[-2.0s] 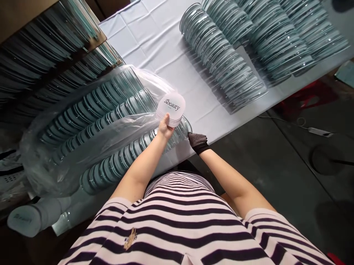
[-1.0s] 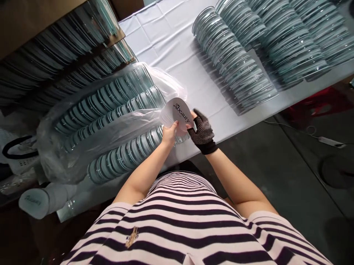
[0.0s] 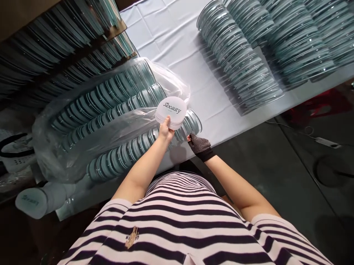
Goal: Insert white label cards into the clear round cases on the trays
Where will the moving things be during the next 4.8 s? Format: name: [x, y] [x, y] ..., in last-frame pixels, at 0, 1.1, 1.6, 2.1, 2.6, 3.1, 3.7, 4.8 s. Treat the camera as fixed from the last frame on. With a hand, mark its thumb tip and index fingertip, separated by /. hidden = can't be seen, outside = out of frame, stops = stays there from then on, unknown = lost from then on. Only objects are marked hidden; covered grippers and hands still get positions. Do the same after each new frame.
stack of white label cards: [171, 112] [175, 113] [160, 115] [158, 116] [159, 117] [156, 122] [147, 122] [146, 122]
white label card: hidden hidden [194, 119] [175, 136] hidden hidden hidden hidden
white label card: hidden hidden hidden hidden hidden [163, 119] [177, 155] [162, 140]
left hand: [169, 116]/[168, 112] [174, 117]/[170, 111] [160, 121]/[155, 115] [156, 120]/[152, 116] [157, 120]/[153, 115] [159, 125]/[155, 119] [144, 127]/[141, 121] [143, 126]/[144, 122]
right hand: [189, 138]/[190, 138] [190, 116]/[191, 111] [194, 133]/[195, 129] [177, 146]/[180, 142] [178, 143]/[176, 142] [172, 122]/[175, 112] [181, 162]/[183, 159] [165, 144]/[167, 142]

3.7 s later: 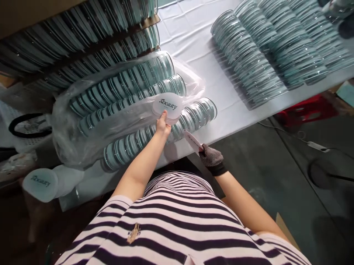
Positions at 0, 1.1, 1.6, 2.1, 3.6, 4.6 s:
stack of white label cards: [168, 107] [165, 109] [167, 108] [164, 113] [155, 112] [149, 119]
white label card: [194, 141] [179, 127] hidden hidden hidden hidden
white label card: hidden hidden hidden [170, 111] [170, 130] hidden
left hand: [165, 112]/[161, 107] [163, 112]/[163, 110] [165, 112]/[163, 109] [167, 115]/[162, 110] [154, 114]/[151, 110] [156, 121]/[153, 118]
right hand: [199, 148]/[199, 145] [183, 130]/[183, 130] [179, 134]/[177, 133] [181, 112]/[182, 103] [172, 139]/[170, 139] [165, 123]/[166, 119]

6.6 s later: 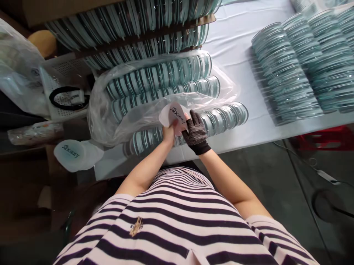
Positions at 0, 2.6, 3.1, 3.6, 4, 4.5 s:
stack of white label cards: [169, 118] hidden [163, 124] [160, 118] [156, 119] [156, 120]
white label card: hidden hidden [194, 119] [177, 154] [175, 146] hidden

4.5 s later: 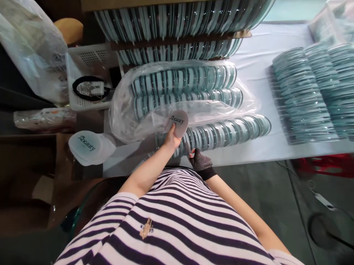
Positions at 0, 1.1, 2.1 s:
stack of white label cards: [176, 123] [183, 126] [163, 124]
left hand: [174, 124]/[176, 122] [184, 126]/[180, 123] [164, 123]/[160, 121]
right hand: [189, 153]/[193, 152] [203, 130]/[203, 124] [183, 158]/[182, 150]

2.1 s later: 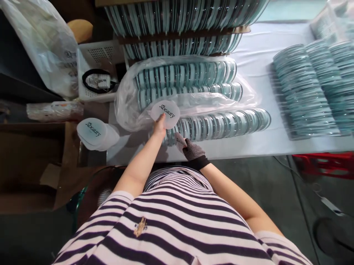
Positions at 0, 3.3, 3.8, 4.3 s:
stack of white label cards: [165, 114] hidden hidden [198, 117]

